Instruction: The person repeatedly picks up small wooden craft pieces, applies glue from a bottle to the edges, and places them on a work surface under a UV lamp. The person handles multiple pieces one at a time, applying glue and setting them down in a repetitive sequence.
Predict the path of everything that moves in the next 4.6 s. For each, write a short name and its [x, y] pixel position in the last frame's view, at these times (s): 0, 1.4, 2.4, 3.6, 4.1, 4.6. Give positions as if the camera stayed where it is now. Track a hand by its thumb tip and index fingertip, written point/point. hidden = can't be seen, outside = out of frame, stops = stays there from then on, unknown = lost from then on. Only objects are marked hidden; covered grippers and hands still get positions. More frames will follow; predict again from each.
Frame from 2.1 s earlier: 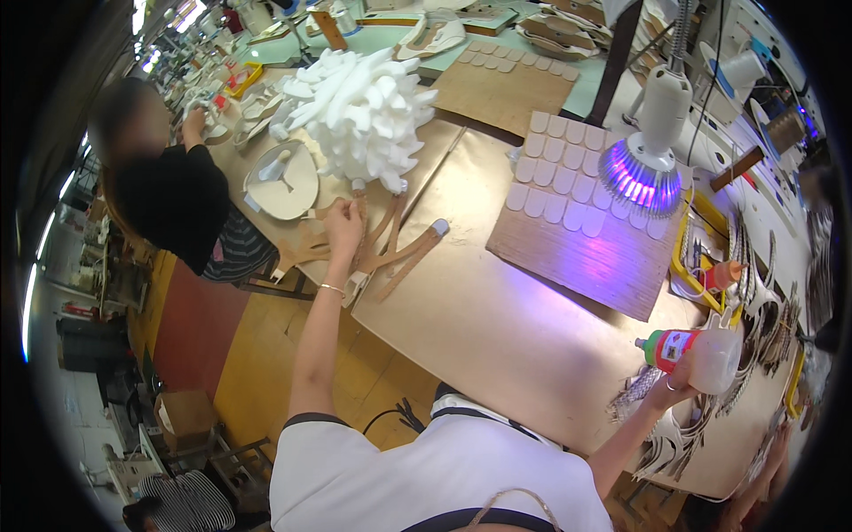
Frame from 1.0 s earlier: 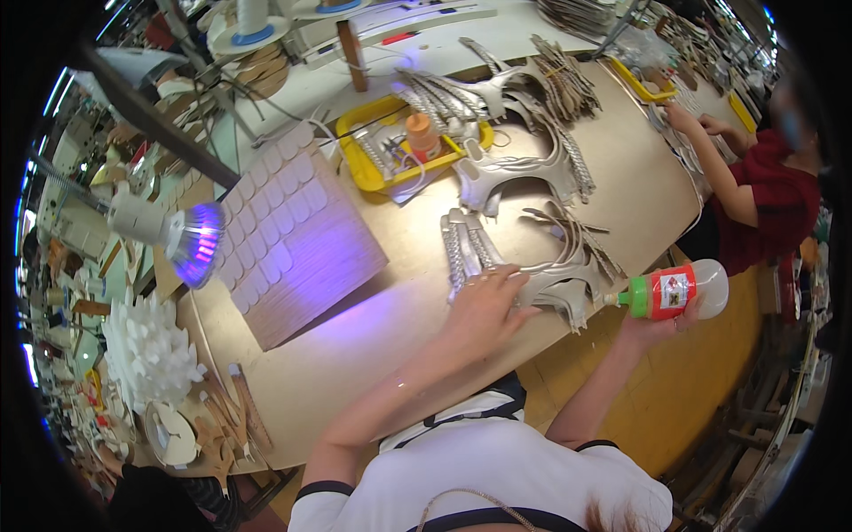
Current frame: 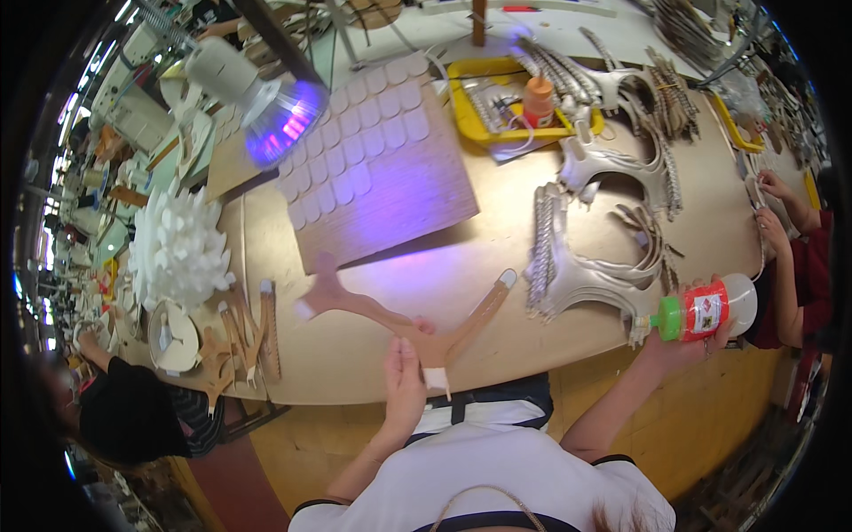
glue bottle with red label and green cap: [703, 311] [476, 216] [475, 197] [441, 205] [471, 202] [448, 181]
tan and silver branched strap piece: [426, 342] [387, 256] [348, 307] [364, 309] stops
left hand: [411, 341]/[417, 322] [416, 244]/[397, 229] [387, 230]/[392, 232] [406, 248]/[411, 253] [403, 248]/[411, 255] [407, 256]/[413, 261]
right hand: [730, 322]/[715, 273] [517, 212]/[453, 177] [496, 184]/[471, 152] [410, 223]/[418, 202] [435, 235]/[448, 196] [412, 223]/[423, 189]

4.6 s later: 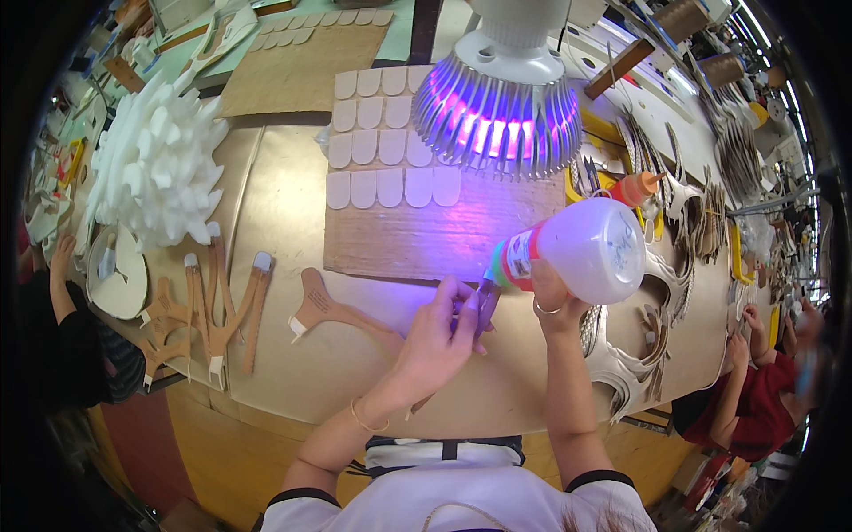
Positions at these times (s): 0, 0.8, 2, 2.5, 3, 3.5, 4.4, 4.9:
glue bottle with red label and green cap: [572, 253] [579, 256] [589, 278] [561, 244] [619, 244] [622, 270] [710, 384] [687, 448]
tan and silver branched strap piece: [397, 342] [388, 338] [376, 328] [365, 323] [366, 393] [187, 361] [239, 381] [239, 381]
left hand: [473, 299]/[472, 303] [458, 303]/[460, 309] [450, 287]/[454, 294] [440, 283]/[445, 289] [341, 380]/[355, 366] [169, 362]/[174, 349] [522, 362]/[534, 345] [591, 384]/[606, 366]
right hand: [509, 275]/[541, 246] [520, 268]/[565, 229] [544, 281]/[585, 244] [532, 248]/[572, 215] [615, 252]/[643, 230] [624, 278]/[641, 258] [726, 399]/[722, 367] [698, 459]/[699, 438]

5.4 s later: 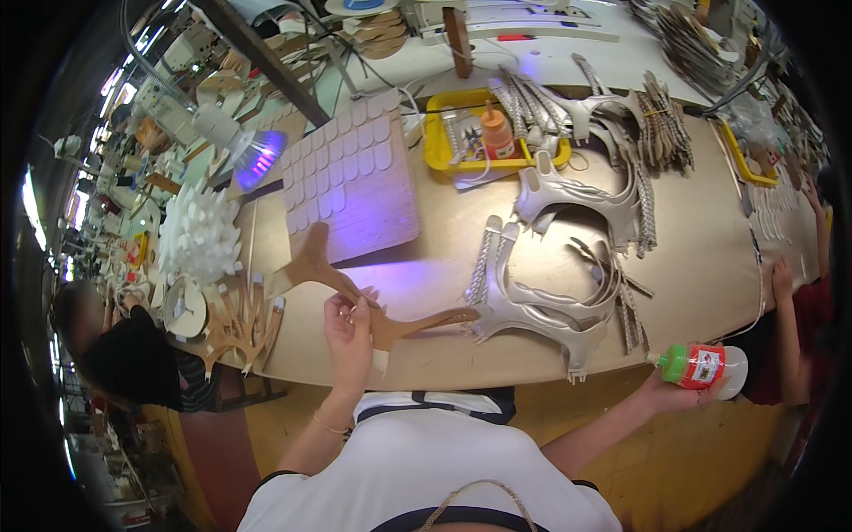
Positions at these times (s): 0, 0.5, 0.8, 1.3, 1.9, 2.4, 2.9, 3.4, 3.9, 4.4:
glue bottle with red label and green cap: [703, 368] [665, 337] [463, 296] [413, 245] [373, 219] [390, 215] [430, 208] [445, 223] [442, 223] [442, 235]
tan and silver branched strap piece: [383, 323] [383, 331] [352, 297] [349, 266] [337, 253] [319, 286] [332, 314] [326, 316] stops
left hand: [369, 305]/[353, 287] [450, 329]/[445, 310] [412, 291]/[403, 284] [383, 256]/[371, 246] [364, 239]/[355, 226] [368, 237]/[369, 232] [368, 253]/[374, 260] [364, 254]/[368, 260] stops
right hand: [724, 378]/[719, 347] [695, 347]/[673, 292] [490, 301]/[455, 255] [434, 251]/[408, 212] [386, 219]/[371, 185] [403, 200]/[394, 177] [402, 241]/[440, 188] [422, 252]/[453, 201] [417, 251]/[456, 195] [410, 260]/[455, 201]

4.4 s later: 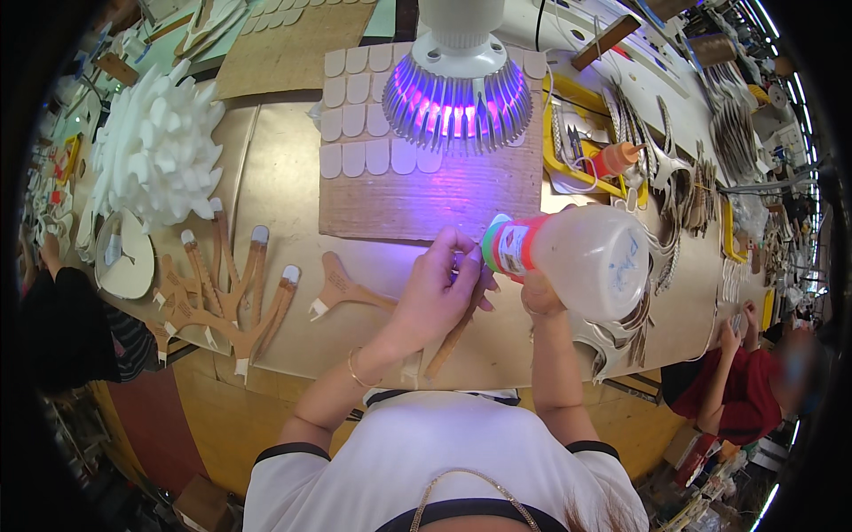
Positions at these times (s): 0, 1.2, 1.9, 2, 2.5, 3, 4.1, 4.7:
glue bottle with red label and green cap: [570, 255] [585, 256] [594, 238] [589, 243] [589, 237] [593, 237] [624, 241] [621, 255]
tan and silver branched strap piece: [437, 340] [441, 337] [442, 331] [442, 331] [446, 333] [450, 333] [188, 323] [264, 143]
left hand: [475, 253]/[475, 258] [469, 244]/[472, 251] [473, 254]/[474, 259] [473, 255]/[473, 260] [478, 262]/[477, 266] [478, 264]/[478, 269] [135, 268]/[152, 230] [309, 72]/[306, 76]
right hand: [530, 272]/[583, 221] [556, 277]/[615, 227] [545, 252]/[598, 210] [538, 259]/[595, 213] [541, 251]/[587, 208] [547, 248]/[594, 210] [629, 244]/[649, 225] [616, 255]/[637, 247]

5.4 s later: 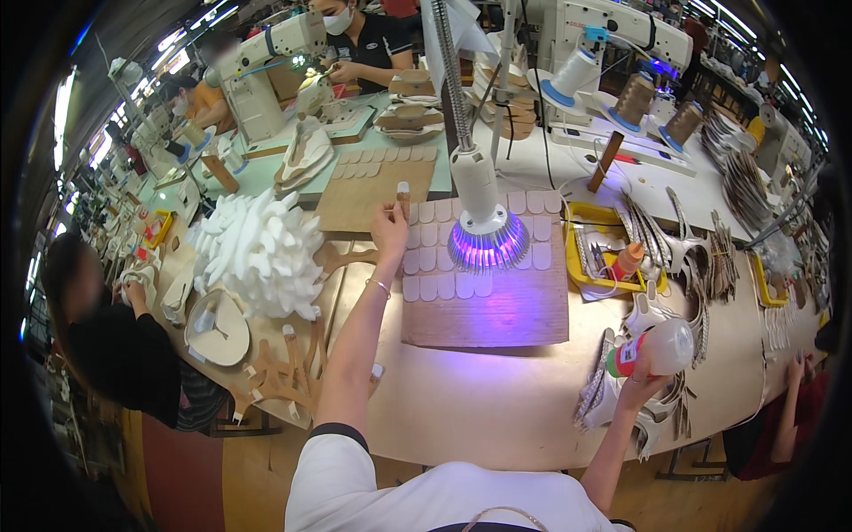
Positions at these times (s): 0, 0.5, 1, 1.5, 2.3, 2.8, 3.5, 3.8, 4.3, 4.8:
glue bottle with red label and green cap: [652, 351] [665, 390] [687, 482] [704, 460] [692, 432] [642, 410] [562, 313] [556, 306] [563, 312] [585, 316]
tan and silver branched strap piece: hidden [603, 394] [622, 406] [641, 400] [514, 403] [521, 392] [491, 333] [487, 334] [491, 339] [486, 398]
left hand: [397, 202]/[394, 207] [381, 200]/[371, 196] [584, 437]/[604, 421] [618, 406]/[619, 388] [560, 430]/[561, 409] [569, 397]/[566, 390] [505, 329]/[497, 316] [499, 324]/[493, 311] [500, 323]/[498, 312] [517, 338]/[522, 340]
right hand: [642, 349]/[662, 338] [666, 388]/[681, 390] [704, 492]/[700, 474] [722, 466]/[717, 450] [715, 433]/[702, 409] [686, 414]/[630, 379] [614, 300]/[555, 267] [602, 291]/[549, 262] [606, 298]/[553, 268] [628, 322]/[593, 273]

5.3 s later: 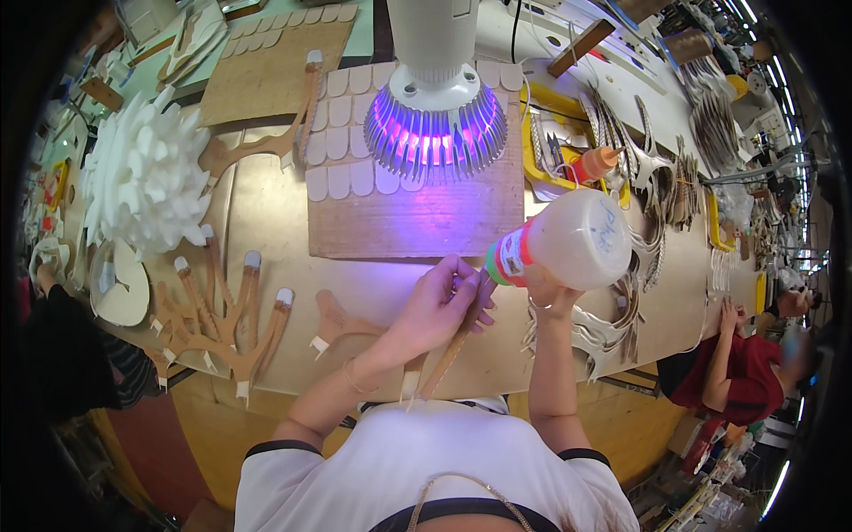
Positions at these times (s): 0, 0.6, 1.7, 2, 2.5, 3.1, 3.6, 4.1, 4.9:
glue bottle with red label and green cap: [562, 245] [548, 261] [566, 277] [572, 277] [567, 282] [575, 267] [566, 258] [579, 257] [592, 294]
right hand: [509, 269]/[535, 232] [497, 278]/[523, 242] [508, 295]/[548, 257] [516, 296]/[548, 254] [530, 304]/[575, 247] [524, 282]/[565, 247] [512, 270]/[544, 240] [534, 273]/[573, 237] [556, 319]/[595, 254]

